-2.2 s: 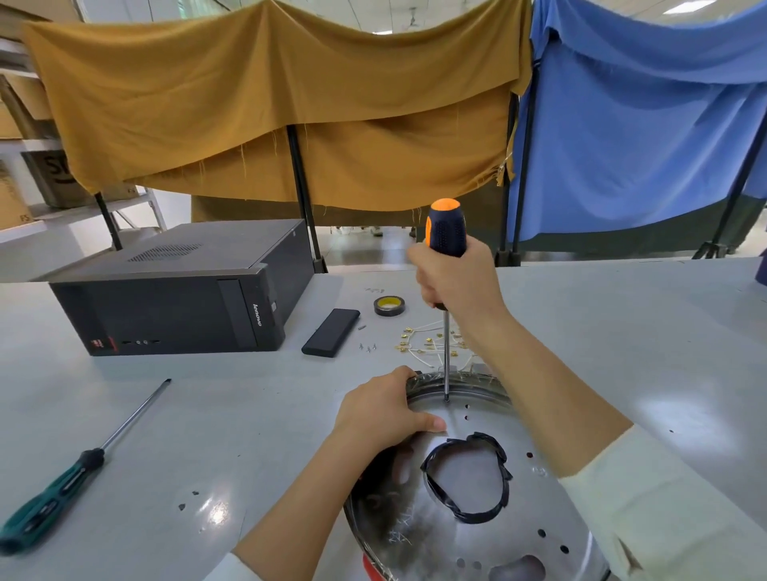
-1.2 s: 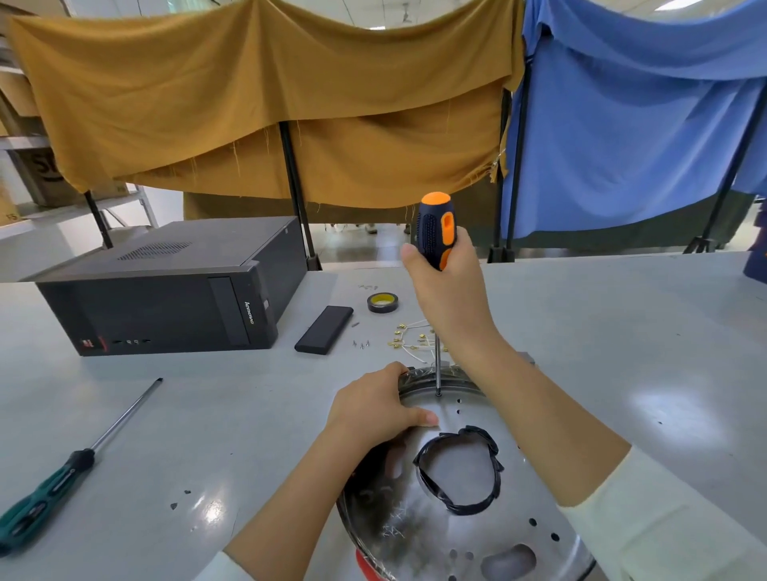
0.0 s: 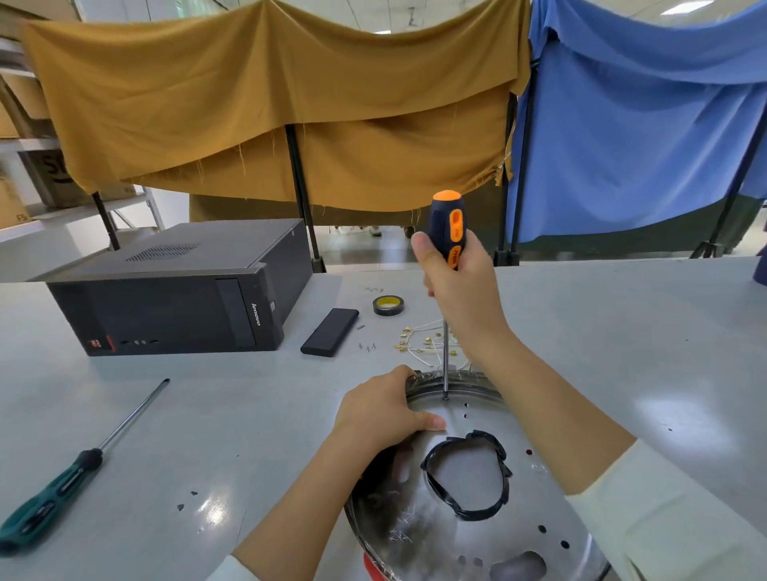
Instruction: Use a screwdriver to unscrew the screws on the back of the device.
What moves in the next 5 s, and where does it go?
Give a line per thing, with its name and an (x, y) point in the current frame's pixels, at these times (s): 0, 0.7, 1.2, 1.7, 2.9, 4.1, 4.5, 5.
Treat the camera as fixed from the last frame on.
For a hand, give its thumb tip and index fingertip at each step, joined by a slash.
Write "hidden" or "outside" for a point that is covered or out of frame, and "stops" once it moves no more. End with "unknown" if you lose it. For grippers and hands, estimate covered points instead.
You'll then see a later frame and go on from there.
right hand: (413, 237)/(428, 253) (400, 259)/(415, 258) (411, 237)/(426, 246) (412, 230)/(424, 237) (413, 238)/(443, 230) (431, 232)/(458, 229) (439, 228)/(458, 234) (437, 243)/(450, 237)

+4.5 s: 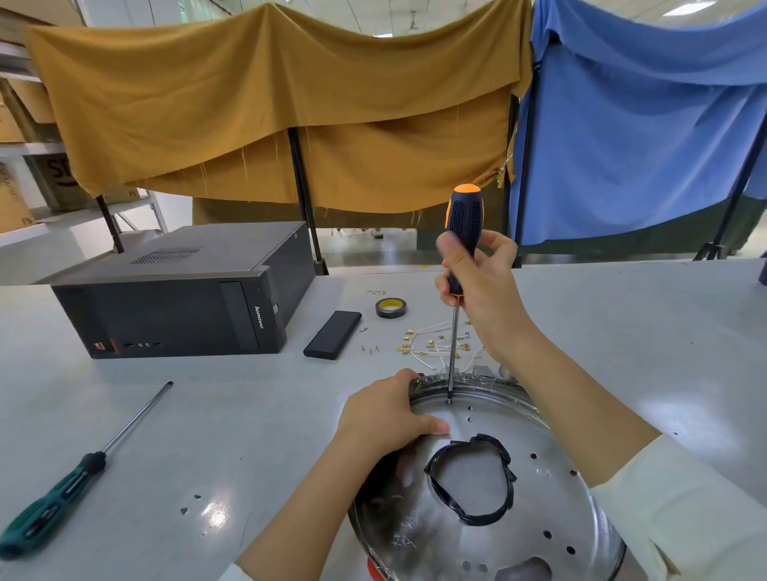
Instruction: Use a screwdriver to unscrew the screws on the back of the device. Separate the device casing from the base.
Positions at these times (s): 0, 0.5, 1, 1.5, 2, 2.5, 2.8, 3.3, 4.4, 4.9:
navy and orange screwdriver: (459, 273) (459, 271) (504, 243) (568, 238) (555, 289) (474, 355) (480, 343) (498, 306) (651, 435) (678, 520)
small dark screw: (449, 401) (449, 401) (442, 384) (414, 355) hidden hidden hidden hidden hidden hidden
left hand: (451, 420)/(418, 376) (453, 420)/(419, 372) (453, 400)/(436, 357) (421, 365)/(418, 362) (329, 349)/(333, 351) (352, 356)/(360, 360) (358, 348)/(362, 352) (398, 345)/(397, 353) (383, 416)/(390, 390) (346, 397)/(378, 403)
right hand: (443, 231)/(461, 237) (441, 247)/(453, 240) (493, 208)/(477, 197) (496, 203)/(498, 206) (485, 268)/(470, 268) (462, 390)/(446, 374) (461, 389)/(447, 374) (443, 375)/(454, 310) (618, 420)/(629, 406) (555, 415)/(558, 434)

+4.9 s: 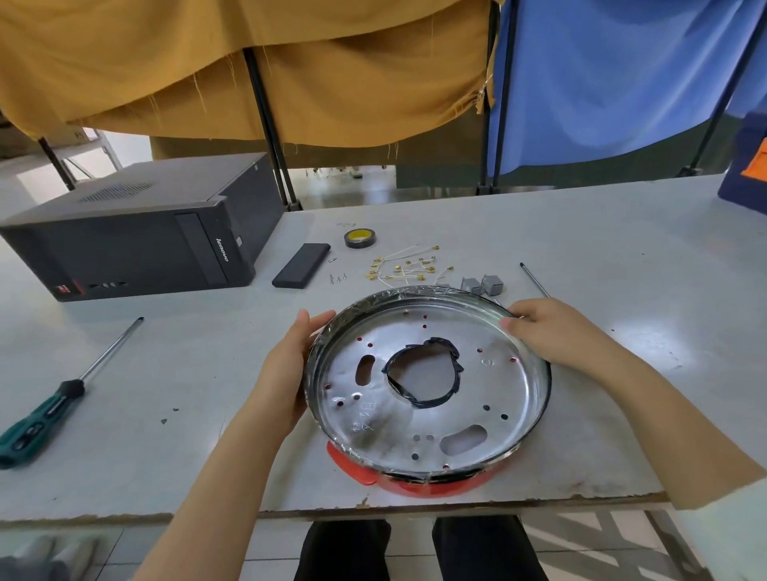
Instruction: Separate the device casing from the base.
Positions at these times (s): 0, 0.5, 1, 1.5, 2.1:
round perforated metal plate: (428, 381) (457, 326) (478, 376) (480, 384) (489, 366)
red plastic ring base: (401, 482) (379, 403) (257, 397) (268, 396) (286, 381)
left hand: (306, 312)/(338, 317) (308, 353)/(319, 321) (185, 366)/(211, 330) (204, 354)/(231, 325) (234, 338)/(248, 312)
right hand: (502, 318)/(504, 334) (543, 307)/(555, 325) (550, 338)/(560, 356) (562, 332)/(565, 336) (567, 316)/(568, 319)

